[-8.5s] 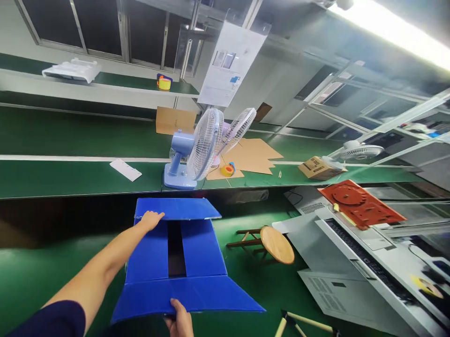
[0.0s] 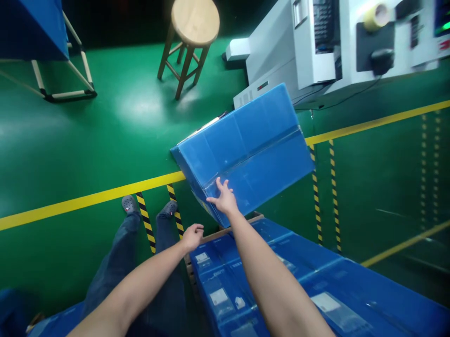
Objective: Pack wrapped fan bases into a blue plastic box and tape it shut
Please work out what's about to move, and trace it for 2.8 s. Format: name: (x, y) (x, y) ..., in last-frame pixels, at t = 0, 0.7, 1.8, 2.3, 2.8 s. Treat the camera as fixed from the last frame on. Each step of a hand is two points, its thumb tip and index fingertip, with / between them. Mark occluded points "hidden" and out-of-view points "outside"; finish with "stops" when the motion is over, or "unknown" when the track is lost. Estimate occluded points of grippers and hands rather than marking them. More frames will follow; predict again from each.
taped blue plastic box: (243, 157) (252, 160) (249, 164) stops
left hand: (202, 233)/(204, 228) (221, 223)/(213, 215) unknown

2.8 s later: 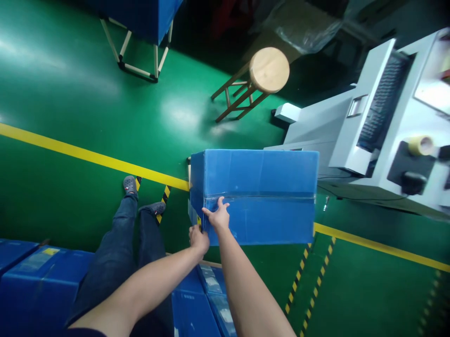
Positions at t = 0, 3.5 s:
right hand: (203, 206)/(221, 196) outside

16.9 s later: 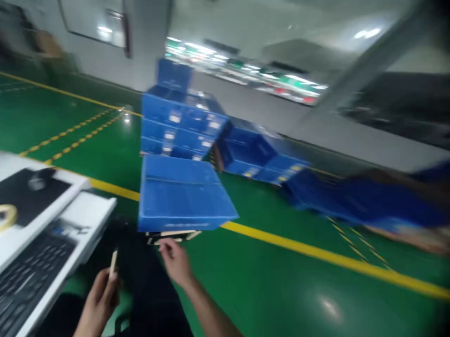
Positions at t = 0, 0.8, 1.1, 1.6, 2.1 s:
small utility knife: (113, 265) (137, 185) (142, 180) (141, 181) (141, 191)
left hand: (116, 271)/(119, 275) (137, 188)/(140, 189) (142, 181)/(144, 184) (143, 182)/(142, 186) (145, 193)/(142, 198)
right hand: (162, 247)/(157, 245) (177, 219)/(180, 211) stops

